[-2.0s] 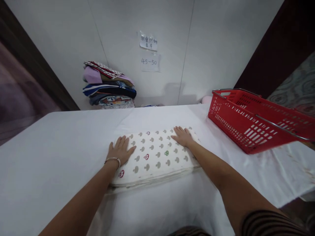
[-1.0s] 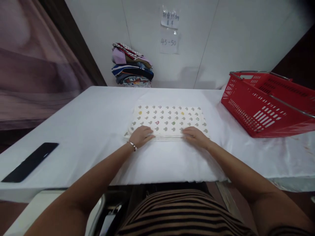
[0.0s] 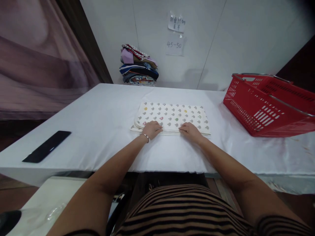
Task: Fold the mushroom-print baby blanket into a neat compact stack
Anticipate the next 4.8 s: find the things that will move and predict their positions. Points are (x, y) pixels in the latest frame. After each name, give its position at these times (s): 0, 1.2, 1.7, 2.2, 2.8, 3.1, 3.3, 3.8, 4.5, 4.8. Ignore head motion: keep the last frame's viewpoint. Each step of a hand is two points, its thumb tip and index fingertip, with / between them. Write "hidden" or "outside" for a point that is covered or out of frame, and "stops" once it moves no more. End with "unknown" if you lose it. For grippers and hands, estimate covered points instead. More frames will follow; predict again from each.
left hand: (162, 129)/(162, 129) (162, 131)/(162, 129) (163, 129)/(162, 130) (162, 132)/(162, 130) (162, 129)/(161, 130) (162, 130)/(161, 130) (161, 132)/(161, 131) (159, 133)/(160, 131) (145, 126)/(144, 130) (150, 120)/(149, 119)

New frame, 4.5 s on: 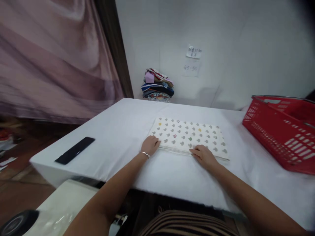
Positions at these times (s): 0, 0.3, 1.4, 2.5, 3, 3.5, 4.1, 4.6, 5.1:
left hand: (160, 141)/(158, 144) (164, 135)/(164, 134) (168, 122)/(163, 118) (168, 122)/(162, 117) (168, 121)/(162, 117) (170, 134)/(167, 128) (176, 146)/(175, 138) (175, 147)/(175, 139) (175, 150)/(175, 139)
right hand: (194, 154)/(189, 152) (193, 153)/(189, 151) (191, 127)/(194, 123) (202, 127)/(205, 123) (209, 131)/(211, 128) (215, 139)/(217, 134) (225, 151)/(231, 158) (225, 151)/(229, 156) (225, 153)/(229, 157)

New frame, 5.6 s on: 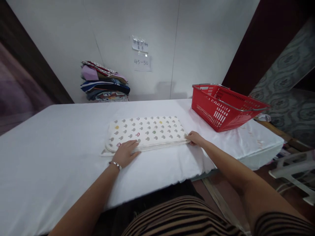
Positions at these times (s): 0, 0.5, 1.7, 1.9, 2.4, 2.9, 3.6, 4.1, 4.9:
left hand: (140, 151)/(139, 144) (116, 143)/(115, 146) (126, 130)/(121, 126) (126, 130)/(121, 126) (126, 129)/(121, 125) (126, 129)/(121, 125) (143, 139)/(140, 132) (141, 149)/(142, 145) (143, 148)/(143, 147)
right hand: (185, 137)/(188, 136) (186, 139)/(187, 138) (162, 139)/(159, 131) (133, 128)/(134, 121) (139, 124)/(141, 119) (157, 122)/(159, 116) (182, 130)/(182, 132) (183, 131)/(184, 130) (164, 144)/(162, 143)

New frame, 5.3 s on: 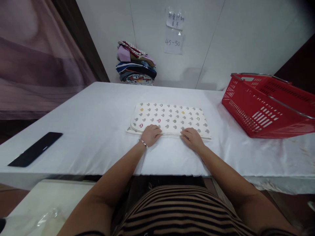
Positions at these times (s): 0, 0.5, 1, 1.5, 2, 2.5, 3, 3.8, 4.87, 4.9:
left hand: (162, 134)/(162, 133) (163, 133)/(164, 133) (163, 132)/(163, 134) (163, 133)/(164, 134) (164, 134)/(163, 133) (164, 134)/(164, 133) (165, 133)/(165, 133) (165, 135)/(165, 134) (137, 134)/(139, 128) (137, 134)/(139, 128)

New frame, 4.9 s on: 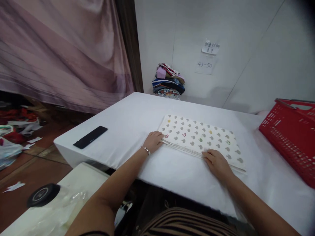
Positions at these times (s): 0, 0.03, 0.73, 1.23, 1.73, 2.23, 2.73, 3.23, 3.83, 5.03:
left hand: (163, 142)/(166, 137) (163, 142)/(165, 137) (159, 138)/(163, 137) (171, 136)/(172, 134) (175, 131)/(172, 125) (174, 127)/(172, 122) (176, 121)/(172, 115) (187, 123)/(184, 117) (178, 119)/(174, 114) (207, 162)/(209, 150)
right hand: (206, 157)/(201, 154) (206, 157)/(201, 154) (203, 156)/(200, 153) (203, 155)/(199, 153) (221, 146)/(219, 139) (219, 137)/(221, 133) (218, 132)/(222, 129) (194, 124)/(197, 120) (194, 125)/(196, 121) (243, 156)/(242, 158)

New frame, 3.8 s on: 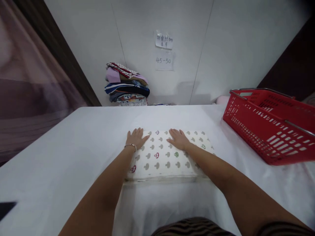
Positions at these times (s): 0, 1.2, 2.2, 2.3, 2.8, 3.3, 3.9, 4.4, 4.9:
white mushroom-print baby blanket: (170, 153) (171, 155) (169, 158) (169, 158) (170, 158) (172, 166) (173, 169) stops
left hand: (148, 135)/(142, 129) (191, 186)/(190, 166) (185, 182)/(185, 168) (182, 181)/(184, 169) (144, 171)/(143, 165) (134, 175)/(136, 168) (141, 181)/(144, 176) (135, 183)/(142, 178) (137, 190)/(141, 182)
right hand: (168, 139)/(169, 130) (222, 161)/(221, 163) (221, 169)/(231, 178) (220, 170)/(230, 179) (221, 173)/(230, 182) (222, 173)/(226, 175) (183, 181)/(179, 176) (178, 182)/(174, 177) (178, 181)/(174, 176)

